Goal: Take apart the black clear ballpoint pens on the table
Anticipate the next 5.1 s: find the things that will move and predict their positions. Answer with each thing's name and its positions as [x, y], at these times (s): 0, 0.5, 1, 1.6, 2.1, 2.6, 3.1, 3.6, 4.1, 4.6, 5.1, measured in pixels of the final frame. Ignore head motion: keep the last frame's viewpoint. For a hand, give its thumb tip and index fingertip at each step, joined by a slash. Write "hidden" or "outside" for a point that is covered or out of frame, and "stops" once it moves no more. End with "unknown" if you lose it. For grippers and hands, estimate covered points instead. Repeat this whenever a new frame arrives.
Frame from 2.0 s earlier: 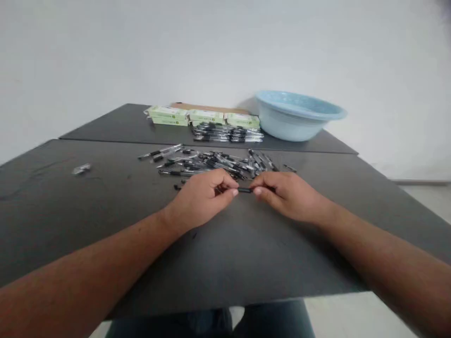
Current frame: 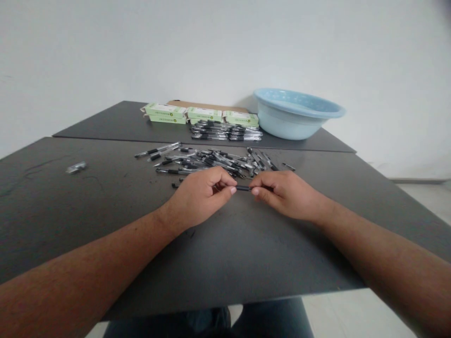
black clear ballpoint pen: [243, 188] [243, 187] [243, 188] [245, 190] [275, 155] [263, 174] [263, 174] [271, 162] [268, 192] [267, 175] [265, 178]
clear pen cap with black clip: hidden hidden hidden hidden hidden hidden hidden hidden [244, 195] [234, 177] [234, 178]
left hand: [232, 189]/[234, 188] [232, 189]/[233, 188] [232, 190]/[233, 188] [232, 190]/[233, 189] [230, 187]/[232, 166] [228, 186]/[233, 173] [228, 187]/[234, 177] [231, 188]/[235, 180] [236, 198]/[244, 192] [228, 181]/[225, 177] [228, 180]/[226, 176]
right hand: [253, 193]/[251, 194] [252, 194]/[250, 191] [252, 194]/[250, 192] [252, 195]/[250, 195] [274, 159]/[271, 161] [261, 175]/[248, 171] [257, 175]/[251, 171] [263, 167]/[257, 164] [246, 200]/[245, 194] [260, 180]/[257, 178] [261, 181]/[254, 180]

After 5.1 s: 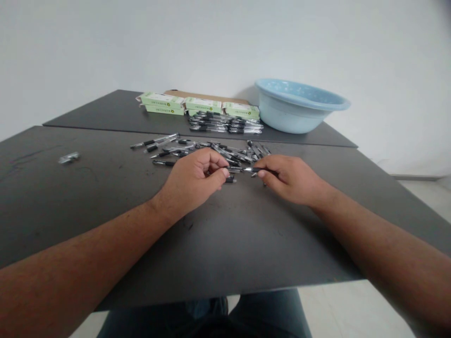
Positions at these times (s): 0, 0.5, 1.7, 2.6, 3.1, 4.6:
black clear ballpoint pen: [265, 171] [255, 174] [253, 182] [238, 168] stops
clear pen cap with black clip: [233, 170] [237, 175] [237, 183] hidden hidden hidden
left hand: [227, 172]/[225, 169] [233, 179]/[231, 175] [233, 185]/[237, 182] [229, 176]/[230, 172] [229, 174]/[231, 173] [229, 176]/[230, 162]
right hand: [261, 174]/[254, 173] [254, 179]/[247, 176] [250, 186]/[242, 184] [256, 177]/[255, 180] [254, 179]/[251, 178] [256, 179]/[254, 182]

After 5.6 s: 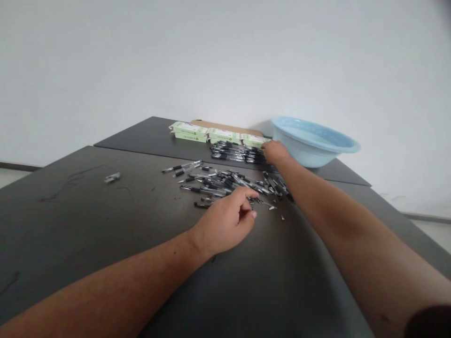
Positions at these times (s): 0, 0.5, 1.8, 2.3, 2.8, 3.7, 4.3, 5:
black clear ballpoint pen: [252, 149] [268, 160] hidden hidden hidden hidden hidden hidden
clear pen barrel with black grip: hidden [294, 191] [290, 188] [311, 174] [305, 192] [303, 194] [303, 200] [310, 196]
thin pen ink refill: hidden [292, 196] [292, 196] [292, 196] [292, 196] [292, 196] [296, 199] [300, 202]
right hand: [260, 153]/[262, 148] [303, 174]/[297, 169] [296, 192]/[291, 188] [314, 178]/[307, 180] [301, 198]/[299, 192] [305, 200]/[300, 194] [308, 211]/[303, 206] [313, 207]/[309, 204]

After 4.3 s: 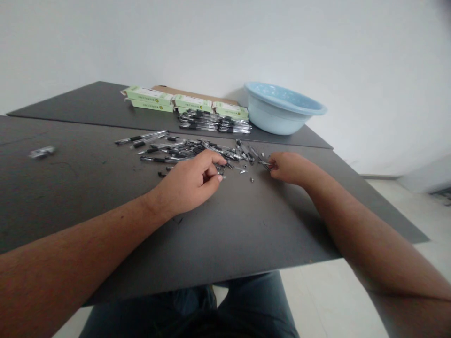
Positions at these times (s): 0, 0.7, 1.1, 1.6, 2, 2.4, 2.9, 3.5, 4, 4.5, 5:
clear pen barrel with black grip: [271, 163] [277, 159] [276, 164] [283, 157] [256, 170] [245, 179] [278, 148] [274, 151] [273, 151] [261, 162] [246, 186]
thin pen ink refill: [265, 163] [268, 166] [266, 164] [269, 152] [238, 167] [221, 168] [229, 175] [231, 175] [231, 175] [230, 177] [228, 184]
left hand: [218, 178]/[223, 165] [219, 179]/[223, 166] [220, 179]/[224, 167] [220, 179]/[224, 167] [225, 174]/[227, 163] [230, 176]/[232, 182] [224, 182]/[217, 188] [223, 182]/[217, 188] [223, 182]/[217, 189] [225, 185]/[224, 185] [226, 189]/[229, 181]
right hand: [275, 173]/[271, 170] [279, 168]/[276, 167] [278, 172]/[280, 175] [285, 165]/[286, 168] [255, 180]/[253, 179] [238, 191]/[239, 188] [275, 143]/[271, 152] [274, 148]/[268, 151] [272, 148]/[266, 152] [262, 164]/[255, 161] [252, 191]/[242, 185]

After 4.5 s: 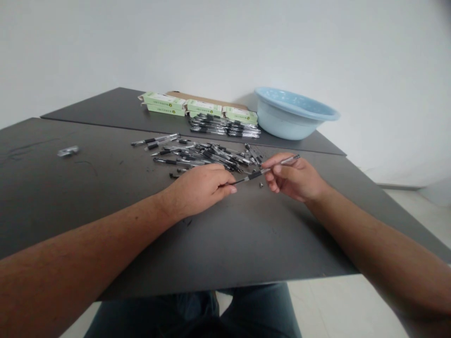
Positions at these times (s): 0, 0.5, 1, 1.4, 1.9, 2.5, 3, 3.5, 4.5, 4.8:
clear pen barrel with black grip: [272, 167] [256, 191] [263, 183] [264, 182] [261, 185] [258, 187] stops
left hand: [234, 189]/[233, 189] [236, 193]/[239, 185] [229, 185]/[234, 163] [222, 179]/[226, 176] [227, 185]/[229, 180] [228, 186]/[229, 185] stops
right hand: [273, 169]/[265, 166] [262, 196]/[252, 189] [265, 192]/[256, 179] [266, 191]/[258, 178] [265, 194]/[255, 181] [262, 195]/[252, 184] [258, 188]/[253, 181] [257, 188]/[255, 181] [255, 189]/[252, 185] [254, 189]/[252, 185]

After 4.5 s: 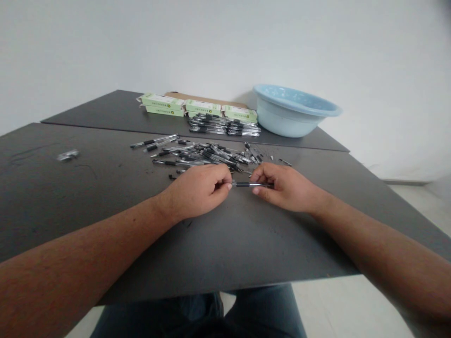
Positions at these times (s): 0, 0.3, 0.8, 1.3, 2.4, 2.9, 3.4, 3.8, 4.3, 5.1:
clear pen barrel with black grip: [256, 185] [256, 185] [257, 185] [257, 187] [257, 188] [257, 189] [257, 188] [259, 187] [258, 187] [285, 163]
left hand: [226, 186]/[227, 188] [226, 186]/[227, 188] [227, 187]/[227, 189] [225, 187]/[226, 190] [225, 188]/[226, 190] [226, 188]/[227, 191] [226, 188]/[227, 191] [226, 188]/[226, 190] [226, 187]/[225, 189] [226, 185]/[229, 177]
right hand: [255, 188]/[252, 184] [254, 188]/[252, 184] [253, 188]/[251, 190] [253, 189]/[252, 193] [252, 189]/[251, 191] [251, 189]/[253, 195] [250, 191]/[252, 195] [249, 192]/[250, 192] [248, 192]/[248, 191] [271, 165]/[270, 166]

